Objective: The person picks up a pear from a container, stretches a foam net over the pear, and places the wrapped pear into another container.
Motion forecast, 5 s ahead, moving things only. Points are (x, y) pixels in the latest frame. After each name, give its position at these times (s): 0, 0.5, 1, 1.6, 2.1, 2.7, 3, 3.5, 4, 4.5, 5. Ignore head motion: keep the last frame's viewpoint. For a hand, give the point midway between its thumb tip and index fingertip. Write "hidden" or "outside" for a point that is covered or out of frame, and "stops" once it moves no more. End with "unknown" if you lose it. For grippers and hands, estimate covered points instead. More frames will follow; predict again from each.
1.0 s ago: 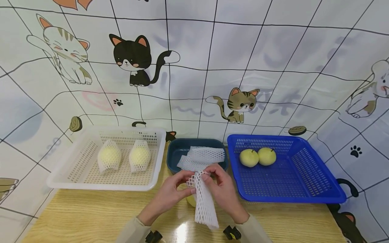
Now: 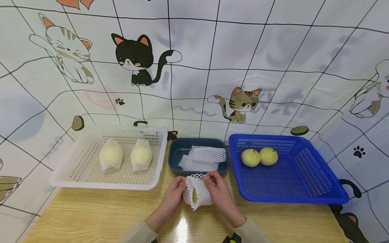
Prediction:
yellow pear: (197, 195) (197, 195) (197, 195) (197, 195) (198, 197) (199, 197) (199, 199) (199, 198) (200, 198) (201, 198) (196, 187)
white foam net: (198, 191) (198, 192) (198, 193) (198, 193) (198, 195) (198, 197) (200, 200) (200, 198) (199, 199) (201, 197) (196, 188)
left hand: (191, 182) (190, 183) (191, 186) (191, 186) (191, 188) (190, 194) (191, 193) (191, 192) (201, 195) (206, 200) (199, 186)
right hand: (206, 177) (207, 179) (208, 182) (210, 184) (210, 186) (212, 191) (213, 192) (215, 191) (207, 194) (202, 199) (206, 189)

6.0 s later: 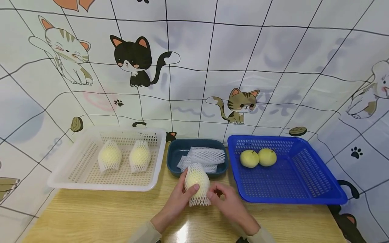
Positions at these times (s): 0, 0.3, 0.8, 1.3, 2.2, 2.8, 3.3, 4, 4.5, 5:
yellow pear: (197, 182) (199, 185) (198, 183) (186, 179) (128, 153) (104, 150) (88, 164) (86, 172) stops
white foam net: (198, 184) (199, 188) (198, 185) (186, 181) (130, 154) (106, 152) (88, 166) (88, 171) stops
left hand: (196, 175) (198, 178) (197, 181) (190, 178) (130, 153) (104, 150) (95, 170) (96, 162) (135, 148) (194, 164)
right hand: (210, 194) (210, 180) (208, 180) (205, 175) (156, 190) (155, 192) (155, 193) (156, 192) (188, 182) (229, 182)

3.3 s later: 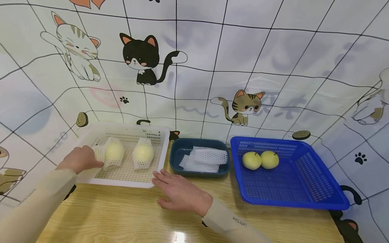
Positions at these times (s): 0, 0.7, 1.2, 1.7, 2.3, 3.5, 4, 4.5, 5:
yellow pear: (270, 160) (270, 160) (270, 160) (270, 160) (270, 160) (270, 160) (270, 159) (270, 160) (277, 154)
left hand: (98, 165) (100, 157) (139, 145) (197, 163) (246, 209) (250, 213) stops
right hand: (157, 190) (158, 190) (190, 181) (231, 183) (261, 181) (283, 146) (274, 153) (273, 158) (279, 150)

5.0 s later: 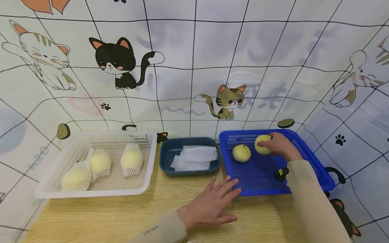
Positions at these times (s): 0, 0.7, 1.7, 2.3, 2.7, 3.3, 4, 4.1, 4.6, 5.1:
yellow pear: (264, 144) (254, 149) (201, 186) (190, 194) (186, 195) stops
white foam net: (200, 154) (200, 154) (200, 154) (200, 154) (200, 154) (200, 154) (200, 154) (200, 154) (190, 154) (188, 162)
left hand: (241, 204) (192, 178) (184, 186) (185, 190) (187, 191) (181, 183) (179, 182) (178, 182) (178, 181) (180, 168)
right hand: (266, 141) (254, 143) (202, 184) (192, 192) (190, 191) (200, 167) (197, 153) (198, 153) (200, 153) (203, 161)

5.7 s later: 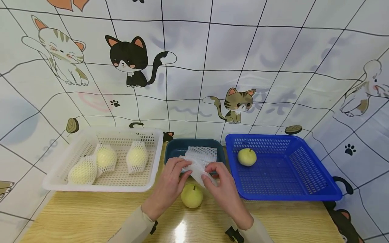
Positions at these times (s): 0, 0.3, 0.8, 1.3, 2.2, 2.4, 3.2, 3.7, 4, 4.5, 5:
white foam net: (199, 171) (203, 180) (206, 202) (192, 200) (196, 195) (198, 192) (200, 191) (196, 190) (193, 190) stops
left hand: (193, 167) (192, 174) (194, 183) (196, 181) (190, 175) (189, 174) (189, 174) (187, 178) (185, 180) (184, 182) (183, 184)
right hand: (206, 174) (212, 172) (206, 174) (199, 180) (215, 177) (215, 176) (200, 181) (202, 181) (201, 181) (202, 183) (202, 184)

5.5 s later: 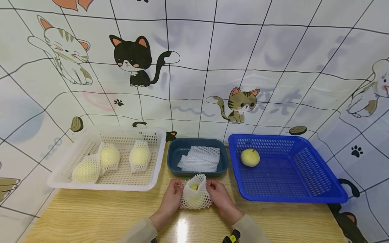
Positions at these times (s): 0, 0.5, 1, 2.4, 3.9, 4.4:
left hand: (185, 186) (186, 191) (185, 189) (198, 184) (198, 196) (197, 196)
right hand: (207, 184) (208, 190) (209, 191) (205, 182) (200, 181) (207, 181)

